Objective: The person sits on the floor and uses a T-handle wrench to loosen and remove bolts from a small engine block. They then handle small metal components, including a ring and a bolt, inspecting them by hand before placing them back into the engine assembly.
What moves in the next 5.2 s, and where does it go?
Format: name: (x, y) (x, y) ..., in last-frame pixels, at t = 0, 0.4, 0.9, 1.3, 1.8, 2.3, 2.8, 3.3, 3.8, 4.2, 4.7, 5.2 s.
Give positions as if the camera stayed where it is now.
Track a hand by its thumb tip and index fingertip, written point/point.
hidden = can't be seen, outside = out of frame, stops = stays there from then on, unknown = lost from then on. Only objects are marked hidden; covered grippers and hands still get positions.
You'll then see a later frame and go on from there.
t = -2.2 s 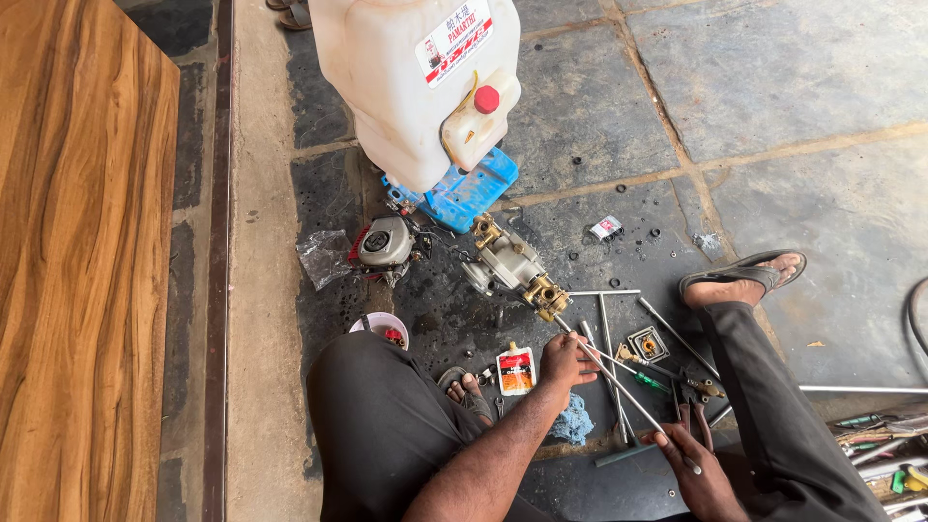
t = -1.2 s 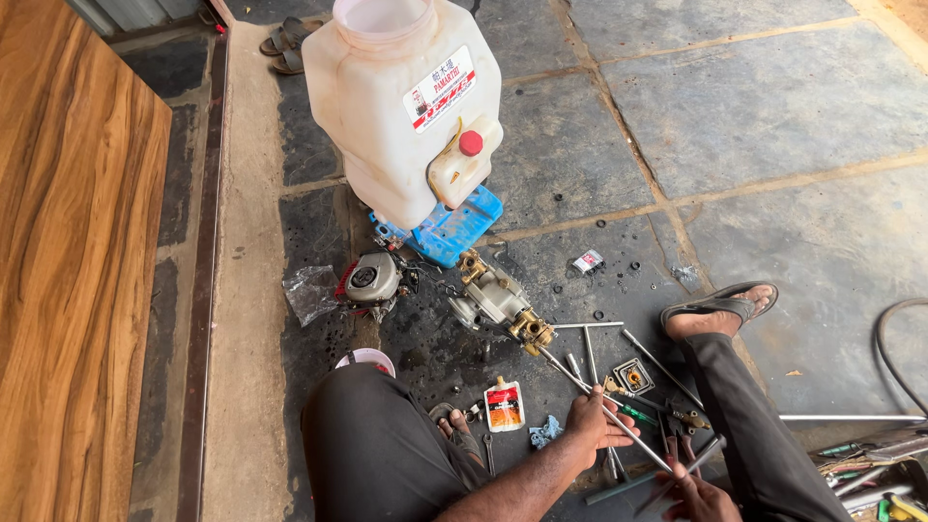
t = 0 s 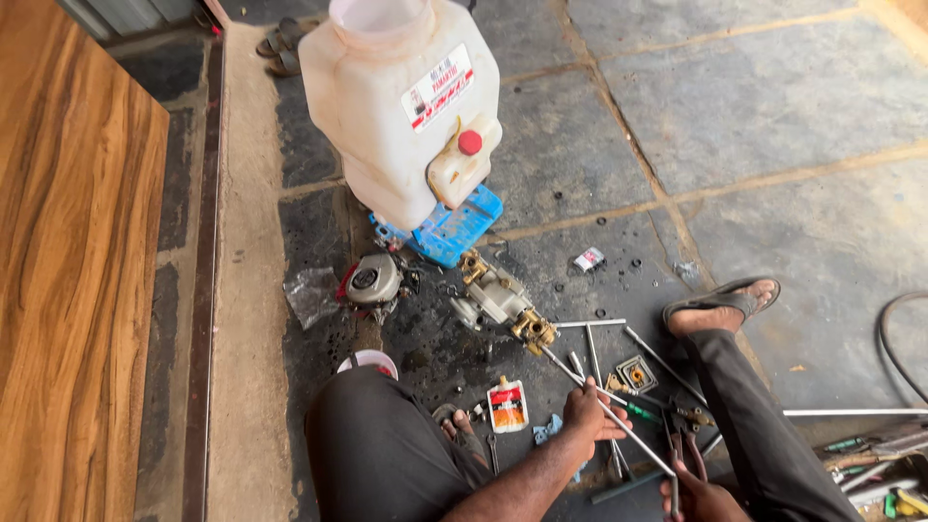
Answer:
steel T-handle socket wrench: (618, 422) (621, 418) (621, 413) (623, 414) (619, 410) (626, 424) (620, 421) (621, 424) (619, 430) (626, 411) (629, 407) (636, 415)
left hand: (587, 381)/(603, 402) (588, 373)/(604, 394) (586, 372)/(604, 392) (586, 369)/(602, 389) (583, 371)/(600, 390) (584, 372)/(602, 392) (574, 372)/(593, 390) (577, 373)/(594, 393) (574, 369)/(592, 389) (585, 361)/(602, 381) (589, 359)/(607, 378) (590, 355)/(608, 376)
right hand: (667, 457)/(653, 470) (679, 452)/(676, 452) (681, 433)/(688, 418) (687, 437)/(680, 435) (681, 440)/(684, 426) (695, 453)/(684, 449) (685, 466)/(695, 444) (674, 464)/(702, 433) (689, 475)/(730, 435) (677, 490)/(674, 441) (693, 487)/(684, 445) (700, 452)/(686, 458)

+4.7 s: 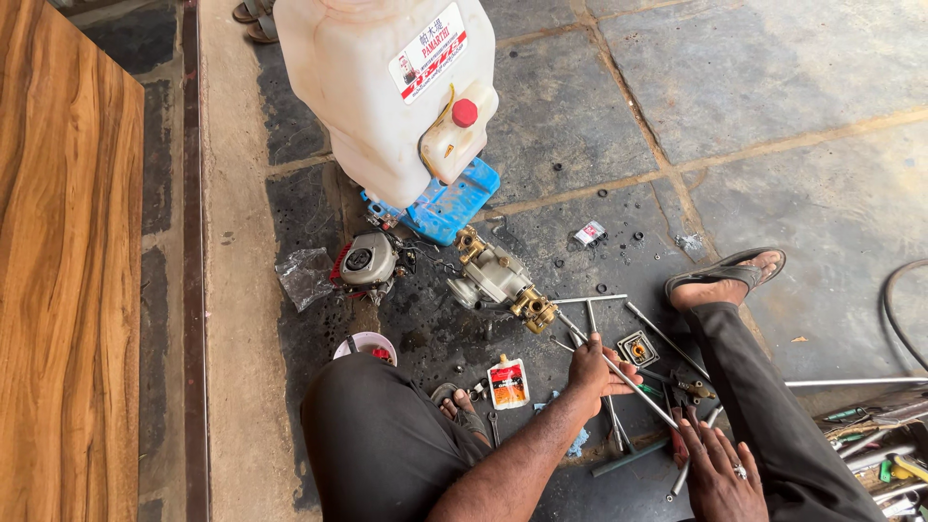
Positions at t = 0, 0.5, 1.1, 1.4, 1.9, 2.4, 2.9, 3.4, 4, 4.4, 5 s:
left hand: (592, 337)/(610, 356) (593, 333)/(611, 354) (594, 335)/(612, 357) (621, 361)/(638, 382) (622, 358)/(640, 380) (621, 352)/(640, 375) (617, 353)/(636, 375) (612, 348)/(629, 370) (608, 346)/(627, 368) stops
right hand: (696, 461)/(688, 421) (703, 427)/(689, 433) (683, 443)/(682, 429) (684, 411)/(659, 430) (699, 418)/(688, 427) (702, 421)/(698, 418) (691, 426)/(676, 433) (705, 424)/(689, 436) (691, 441)/(685, 436) (693, 440)/(679, 442) (703, 437)/(695, 438)

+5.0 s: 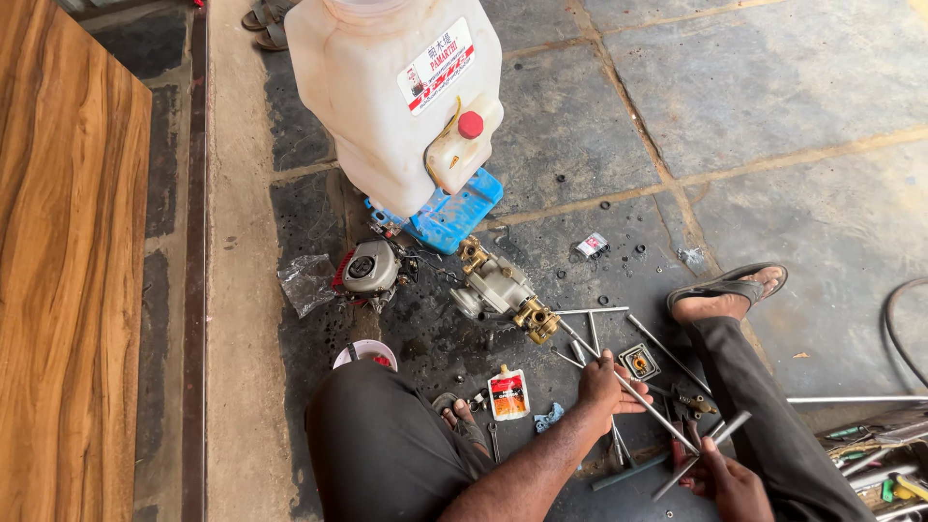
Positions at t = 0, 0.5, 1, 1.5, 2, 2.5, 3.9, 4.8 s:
steel T-handle socket wrench: (638, 396) (639, 389) (637, 390) (639, 392) (640, 389) (643, 395) (637, 395) (614, 400)
left hand: (605, 350)/(624, 371) (605, 347)/(623, 367) (601, 349)/(620, 369) (601, 346)/(622, 366) (599, 346)/(620, 366) (599, 347)/(619, 366) (593, 342)/(611, 363) (577, 354)/(595, 376)
right hand: (703, 444)/(696, 446) (704, 428)/(675, 437) (691, 447)/(726, 410) (700, 459)/(721, 430) (711, 436)/(700, 457) (711, 439)/(698, 442) (715, 434)/(683, 453) (675, 467)/(671, 436)

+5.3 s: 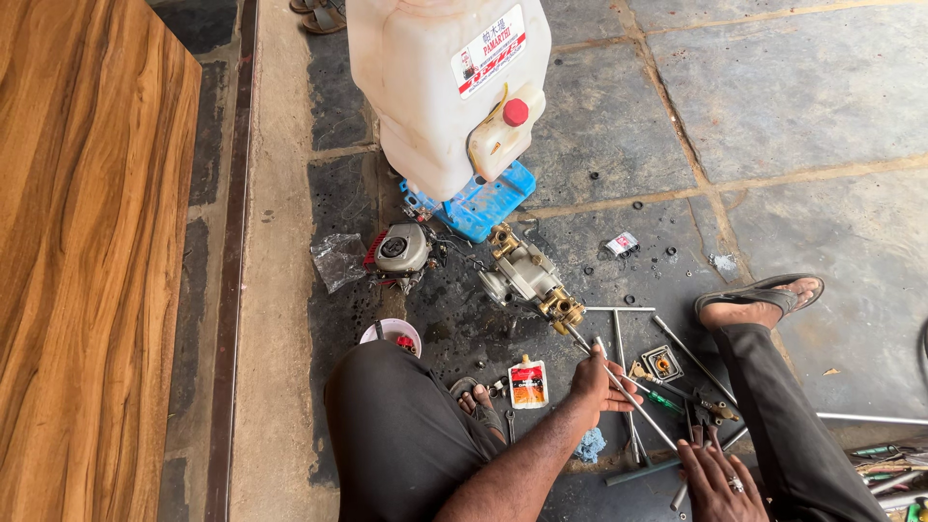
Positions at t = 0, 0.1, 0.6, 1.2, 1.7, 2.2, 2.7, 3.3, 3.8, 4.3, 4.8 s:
left hand: (594, 346)/(619, 371) (594, 346)/(619, 371) (593, 343)/(612, 367) (549, 234)/(486, 204) (560, 262)/(488, 223) (562, 267)/(490, 240) (559, 267)/(490, 242) (563, 272)/(492, 240) (559, 264)/(491, 236) (561, 270)/(494, 241) (558, 266)/(494, 230)
right hand: (687, 478)/(681, 437) (677, 465)/(684, 433) (685, 453)/(697, 416) (662, 433)/(673, 427) (662, 411)/(665, 413) (694, 407)/(686, 417) (704, 410)/(694, 418) (673, 414)/(688, 459) (707, 448)/(723, 433) (701, 420)/(727, 453) (689, 454)/(720, 432)

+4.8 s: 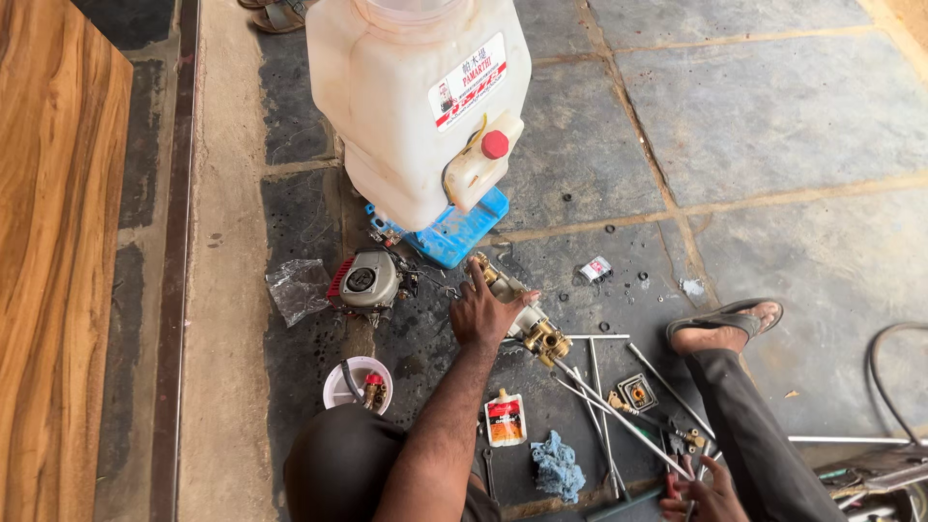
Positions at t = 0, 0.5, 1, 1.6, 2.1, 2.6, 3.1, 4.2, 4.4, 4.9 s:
steel T-handle socket wrench: (628, 423) (608, 417) (602, 430) (635, 418) (625, 408) (622, 401) (638, 400) (621, 385) (618, 428) (613, 453)
left hand: (535, 296)/(465, 258) (529, 293)/(462, 254) (526, 299)/(464, 260) (527, 294)/(462, 256) (526, 295)/(462, 258) (530, 298)/(465, 259) (532, 296)/(464, 260) (527, 293)/(458, 263) (527, 291)/(455, 266) (502, 301)/(427, 299)
right hand: (670, 479)/(697, 451) (643, 461)/(655, 457) (647, 479)/(648, 503) (677, 476)/(680, 471) (669, 477)/(678, 453) (664, 459)/(673, 455) (715, 417)/(712, 440) (706, 422)/(686, 437) (678, 454)/(669, 453) (654, 445)/(668, 451)

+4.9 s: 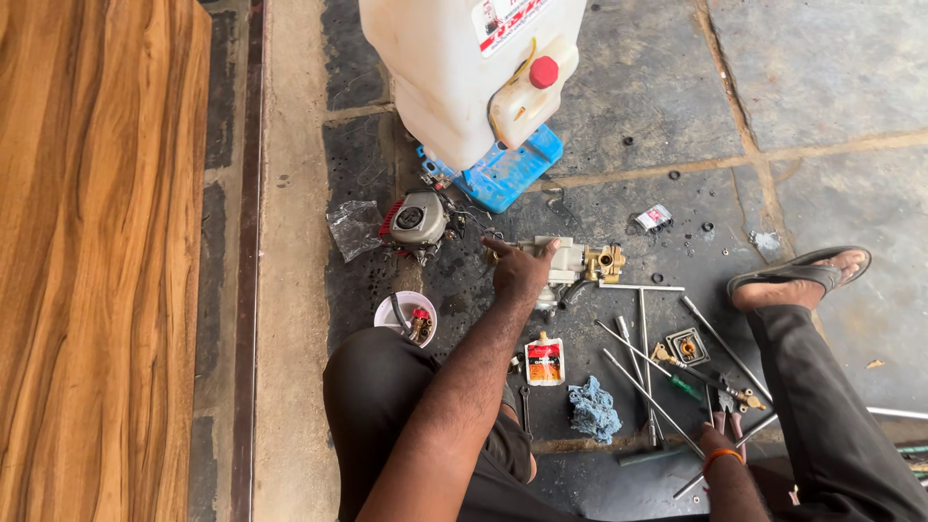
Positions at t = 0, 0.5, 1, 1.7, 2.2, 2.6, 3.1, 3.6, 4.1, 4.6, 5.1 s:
grey metal pump block with brass ends: (558, 265) (569, 270) (573, 292) (566, 310) stops
small dark metal ring fitting: (515, 363) (515, 363) (515, 363) (515, 363) (515, 363) (492, 378) (526, 345) (596, 274) (611, 272) (615, 277) (627, 269)
left hand: (554, 244)/(481, 238) (574, 269)/(549, 226) (577, 283)/(544, 270) (396, 348)/(394, 346) (384, 457)/(390, 472) (343, 447)/(360, 454) (302, 339)/(315, 325) (591, 253)/(605, 259) (594, 269)/(602, 270) (607, 280)/(603, 275) (620, 274)/(617, 270)
right hand: (704, 405)/(720, 415) (614, 294)/(579, 305) (617, 298)/(582, 316) (856, 410)/(858, 407) (521, 392)/(527, 373) (498, 389)/(502, 377) (474, 357)/(465, 366) (609, 293)/(601, 264) (622, 282)/(616, 256) (617, 289)/(617, 266) (630, 284)/(630, 262)

